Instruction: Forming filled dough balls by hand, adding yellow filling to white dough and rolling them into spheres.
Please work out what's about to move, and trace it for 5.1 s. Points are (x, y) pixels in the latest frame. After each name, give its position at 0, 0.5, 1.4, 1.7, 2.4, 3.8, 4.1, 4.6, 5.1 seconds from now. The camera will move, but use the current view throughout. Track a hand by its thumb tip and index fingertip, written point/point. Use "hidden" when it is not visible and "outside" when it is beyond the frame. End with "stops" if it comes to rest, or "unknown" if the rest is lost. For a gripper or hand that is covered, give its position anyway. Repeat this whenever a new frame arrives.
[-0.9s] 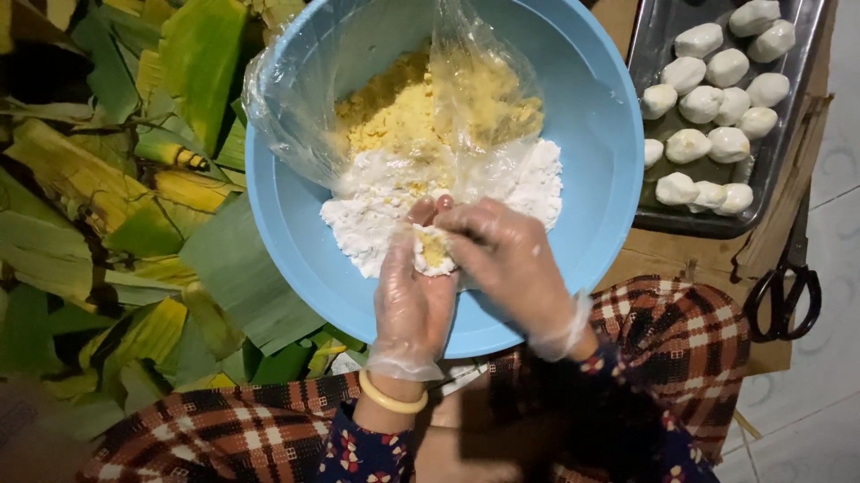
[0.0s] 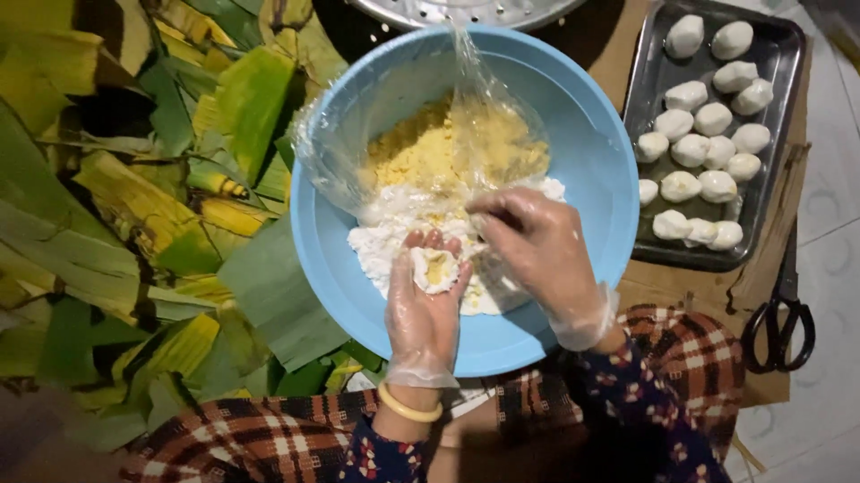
white dough ball with yellow filling: (434, 270) (436, 263) (448, 269) (451, 264) (466, 264) (488, 271) (472, 294) (476, 291) (479, 287)
left hand: (394, 254)/(412, 229) (411, 250)/(424, 223) (421, 251)/(435, 241) (429, 247)/(443, 236) (451, 255)/(462, 232) (410, 269)/(440, 211) (412, 249)/(434, 202) (477, 257)/(435, 215) (429, 251)/(424, 199)
right hand: (475, 225)/(468, 207) (406, 155)/(404, 152) (449, 277)/(454, 261) (454, 275)/(449, 263) (472, 273)/(472, 257) (521, 250)/(501, 262) (481, 251)/(455, 278) (477, 271)/(465, 197) (469, 281)/(444, 218)

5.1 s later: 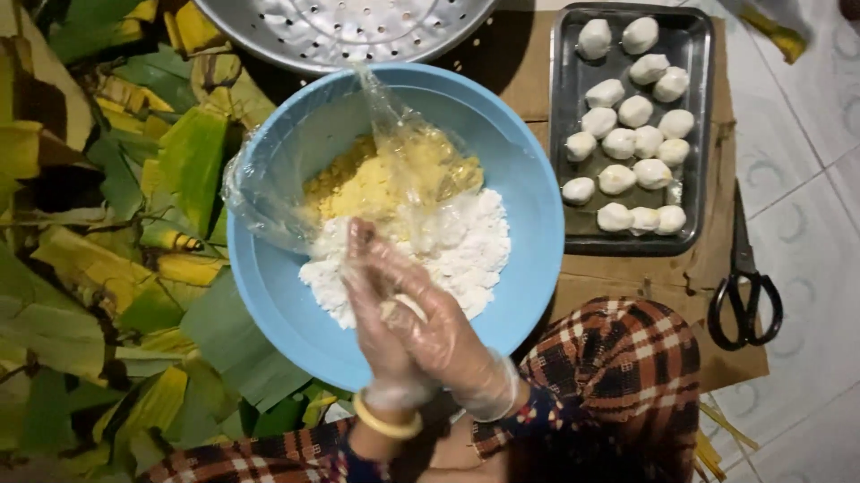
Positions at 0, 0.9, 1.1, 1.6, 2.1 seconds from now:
white dough ball with yellow filling: (407, 309) (390, 320) (449, 294) (428, 285) (689, 207)
left hand: (356, 281)/(356, 231) (335, 283)/(321, 230) (429, 287)/(460, 258) (411, 275)/(419, 244) (417, 277)/(415, 232)
right hand: (381, 307)/(360, 249) (392, 328)/(378, 263) (487, 231)/(465, 168) (429, 291)/(415, 263) (675, 221)/(672, 185)

